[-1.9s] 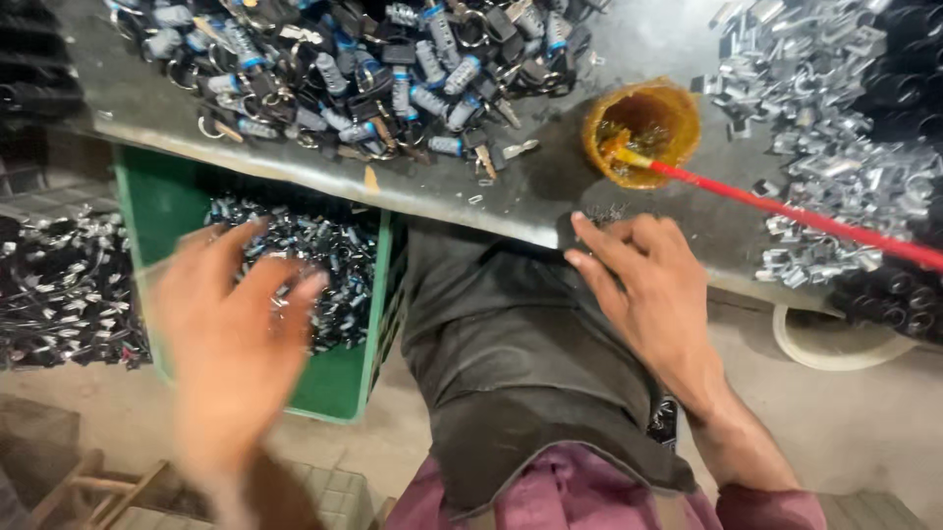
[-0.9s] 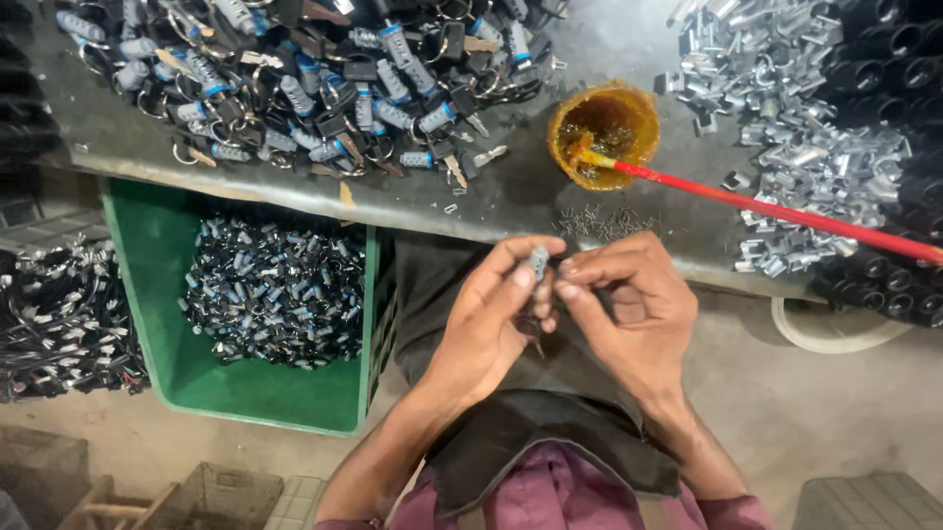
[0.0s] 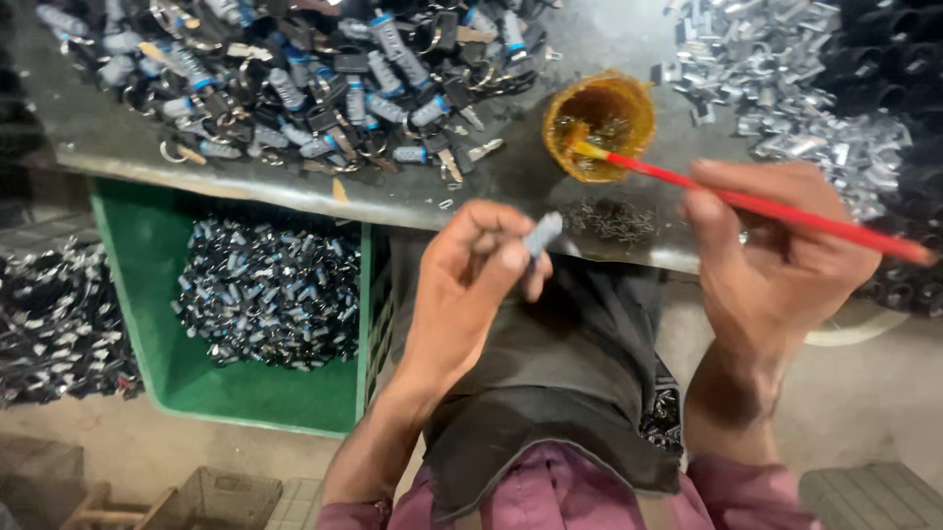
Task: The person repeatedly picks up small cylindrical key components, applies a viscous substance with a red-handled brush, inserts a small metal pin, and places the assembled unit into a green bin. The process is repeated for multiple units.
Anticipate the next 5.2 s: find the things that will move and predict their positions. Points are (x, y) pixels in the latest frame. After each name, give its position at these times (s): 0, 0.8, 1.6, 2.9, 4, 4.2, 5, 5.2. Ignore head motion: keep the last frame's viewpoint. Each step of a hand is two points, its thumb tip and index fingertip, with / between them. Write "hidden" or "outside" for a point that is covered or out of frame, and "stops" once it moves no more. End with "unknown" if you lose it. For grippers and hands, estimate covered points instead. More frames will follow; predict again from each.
red-handled brush: (751, 203) (738, 167) stops
grey lock cylinder with key: (541, 236) (387, 326) hidden hidden hidden hidden hidden hidden
grey lock cylinder with key: (429, 112) (429, 112) (444, 122) (532, 275) (531, 289) (534, 290) (543, 287) (546, 292)
left hand: (518, 254)/(525, 233) (366, 305)/(386, 288) (442, 135)/(426, 114) (521, 288)/(536, 265) (521, 297)/(541, 276) (522, 301)/(543, 278) (530, 298)/(553, 276) (533, 299)/(556, 278)
right hand: (687, 200)/(719, 174) (622, 260)/(623, 223) (559, 263)/(556, 249) (545, 296)/(559, 282) (552, 303)/(566, 289) (554, 302)/(568, 289) (560, 301)/(574, 291) (562, 306)/(578, 299)

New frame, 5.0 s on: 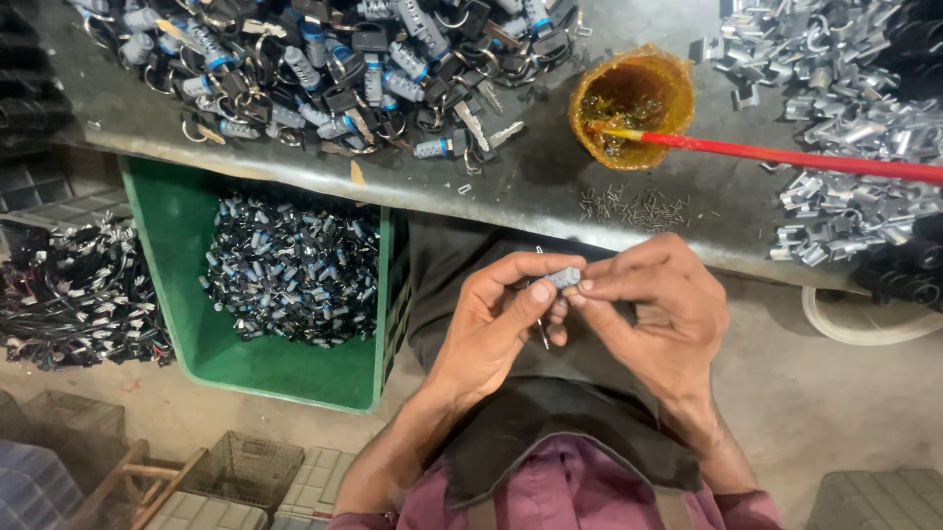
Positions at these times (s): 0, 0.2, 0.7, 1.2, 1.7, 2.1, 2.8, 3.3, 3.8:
red-handled brush: (778, 156) (778, 156) (778, 156) (778, 156) (778, 156) (778, 156) (778, 156) (778, 156) (822, 210)
grey lock cylinder with key: (561, 278) (564, 283) (573, 289) (550, 266) (483, 192) (493, 253) (546, 280) (554, 259) (573, 173)
left hand: (547, 288)/(573, 266) (550, 290)/(576, 268) (551, 292)/(580, 280) (550, 281)/(560, 252) (482, 202)/(476, 181) (491, 268)/(498, 239) (533, 295)/(552, 272) (535, 273)/(550, 248) (539, 191)/(560, 182)
right hand: (578, 293)/(593, 283) (580, 298)/(597, 292) (575, 300)/(603, 296) (568, 274)/(580, 264) (572, 243)/(568, 207) (557, 251)/(551, 215) (562, 299)/(578, 286) (717, 225)/(769, 184) (849, 190)/(840, 191)

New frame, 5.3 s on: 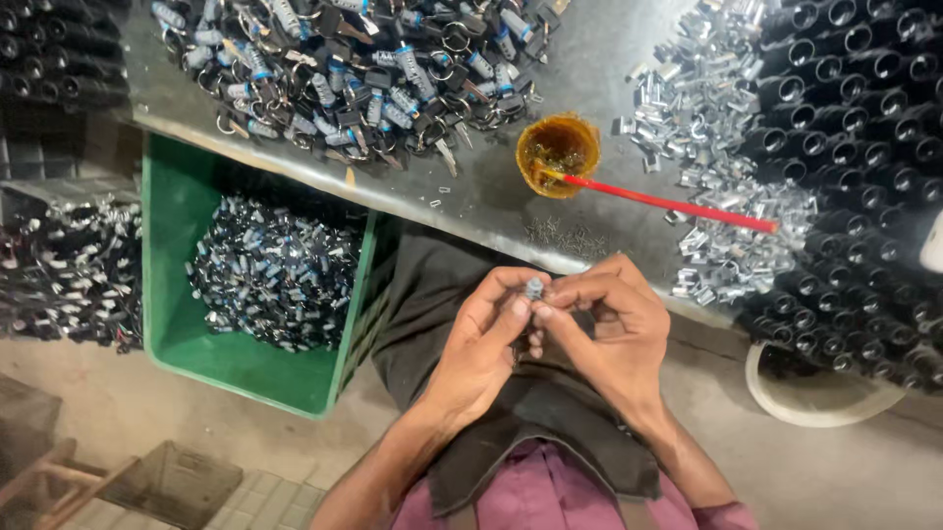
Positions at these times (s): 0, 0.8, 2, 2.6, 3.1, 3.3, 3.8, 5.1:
left hand: (524, 303)/(538, 285) (516, 295)/(543, 281) (259, 248)/(255, 269) (436, 264)/(438, 261) (515, 293)/(518, 294) (507, 287)/(505, 296) (519, 258)/(513, 279) (502, 221)/(496, 218)
right hand: (545, 309)/(557, 298) (551, 306)/(589, 253) (540, 278)/(540, 250) (533, 268)/(523, 247) (532, 304)/(539, 295) (528, 303)/(530, 293) (534, 273)/(536, 263) (543, 261)/(537, 241)

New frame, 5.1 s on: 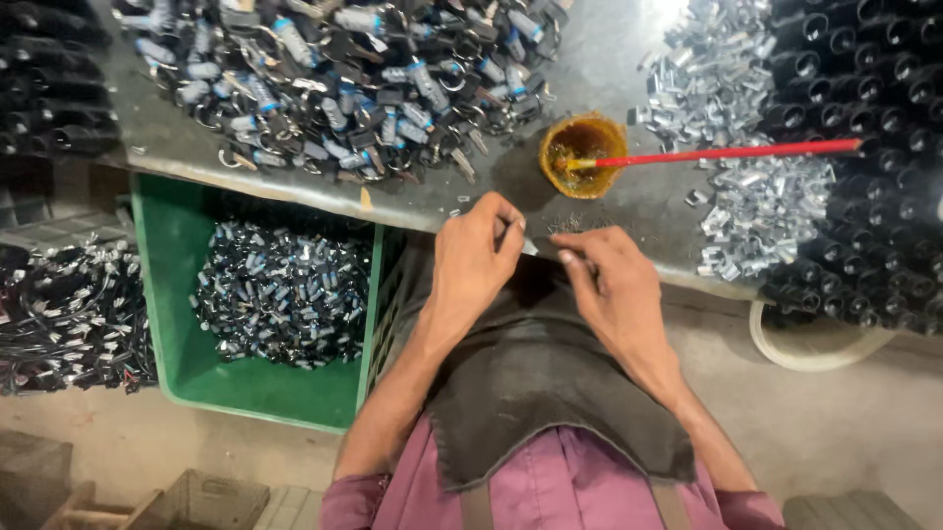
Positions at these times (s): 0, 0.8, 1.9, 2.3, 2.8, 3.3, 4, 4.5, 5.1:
red-handled brush: (715, 153) (715, 153) (715, 153) (715, 153) (715, 153) (715, 153) (737, 209) (705, 184) (705, 184)
grey lock cylinder with key: (427, 85) (427, 85) (411, 110) (538, 264) (541, 270) (547, 282) (545, 188) hidden hidden
left hand: (519, 221)/(513, 219) (534, 240)/(533, 237) (414, 126)/(430, 98) (527, 277)/(538, 254) (525, 277)/(547, 260) (527, 282)/(553, 270) (519, 207)/(535, 201) (346, 307)/(333, 293) (427, 133)/(419, 113)
right hand: (566, 257)/(559, 238) (552, 240)/(561, 237) (579, 295)/(587, 285) (551, 281)/(565, 269) (552, 284)/(561, 272) (560, 290)/(589, 258) (740, 196)/(736, 193) (547, 274)/(544, 240) (535, 264)/(530, 247)

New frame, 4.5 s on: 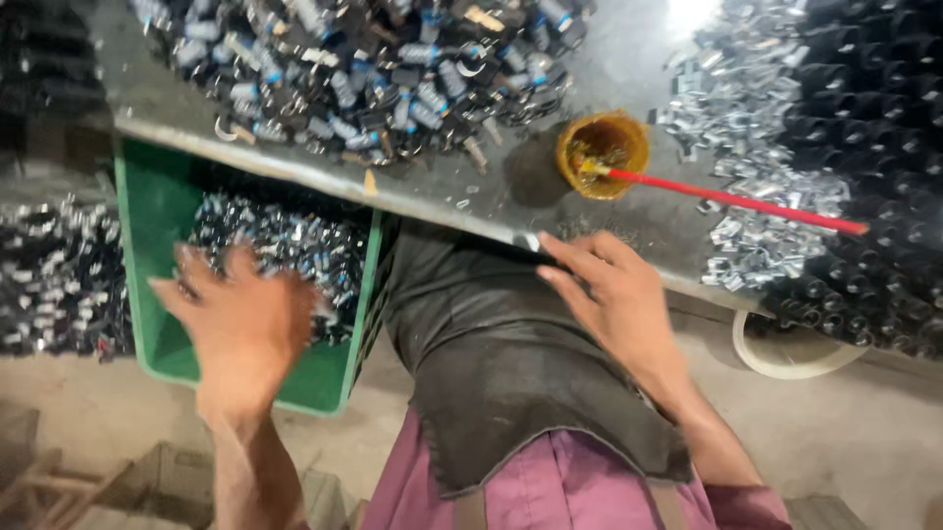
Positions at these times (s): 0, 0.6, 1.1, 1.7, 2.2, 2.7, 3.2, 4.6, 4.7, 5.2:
red-handled brush: (725, 199) (725, 199) (725, 199) (725, 199) (727, 190) (759, 214) (745, 163) stops
grey lock cylinder with key: hidden (444, 107) (539, 264) (554, 276) (553, 192) (548, 196) hidden hidden hidden hidden
grey lock cylinder with key: hidden hidden (499, 137) (499, 137) (499, 137) (499, 137) (499, 137) (524, 223) (523, 220) (482, 170)
left hand: (341, 294)/(328, 278) (442, 119)/(436, 97) (534, 270)/(559, 255) (545, 282)/(568, 263) (530, 209)/(544, 198) (516, 213)/(541, 201) (399, 227)/(404, 209) (535, 223)/(522, 223) (532, 222)/(522, 218) (478, 194)/(477, 160)
right hand: (551, 273)/(551, 238) (537, 261)/(535, 243) (563, 280)/(580, 277) (563, 292)/(584, 282) (712, 191)/(721, 178) (728, 210)/(730, 198) (561, 246)/(563, 213) (564, 245)/(569, 233) (581, 248)/(583, 231) outside

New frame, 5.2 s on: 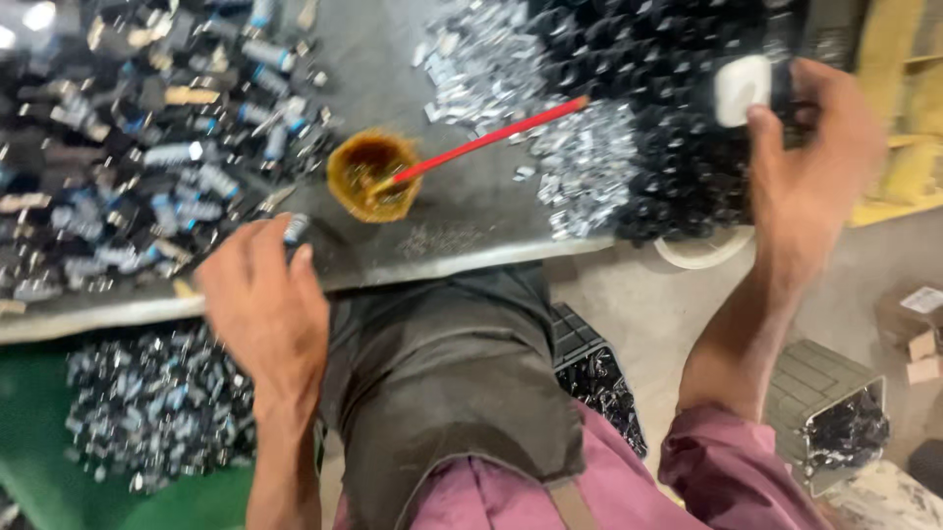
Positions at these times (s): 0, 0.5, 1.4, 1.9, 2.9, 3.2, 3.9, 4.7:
white earbud case: (743, 90) (749, 83) (530, 293) (556, 305) (549, 319) (530, 308) (540, 287) (729, 94)
grey lock cylinder with key: (295, 230) (289, 217) (289, 217) (289, 217) (289, 217) (289, 217) (289, 217) (273, 224)
left hand: (308, 252)/(286, 222) (380, 302)/(375, 274) (509, 315)/(513, 278) (533, 320)/(538, 283) (535, 332)/(536, 294) (508, 326)/(509, 282) (485, 325)/(479, 286) (284, 235)/(258, 220)
right hand: (758, 132)/(791, 89) (718, 121)/(789, 84) (561, 322)/(572, 284) (637, 458)/(668, 413) (632, 466)/(695, 352) (574, 406)/(624, 267) (548, 309)/(574, 259) (529, 269)/(539, 244)

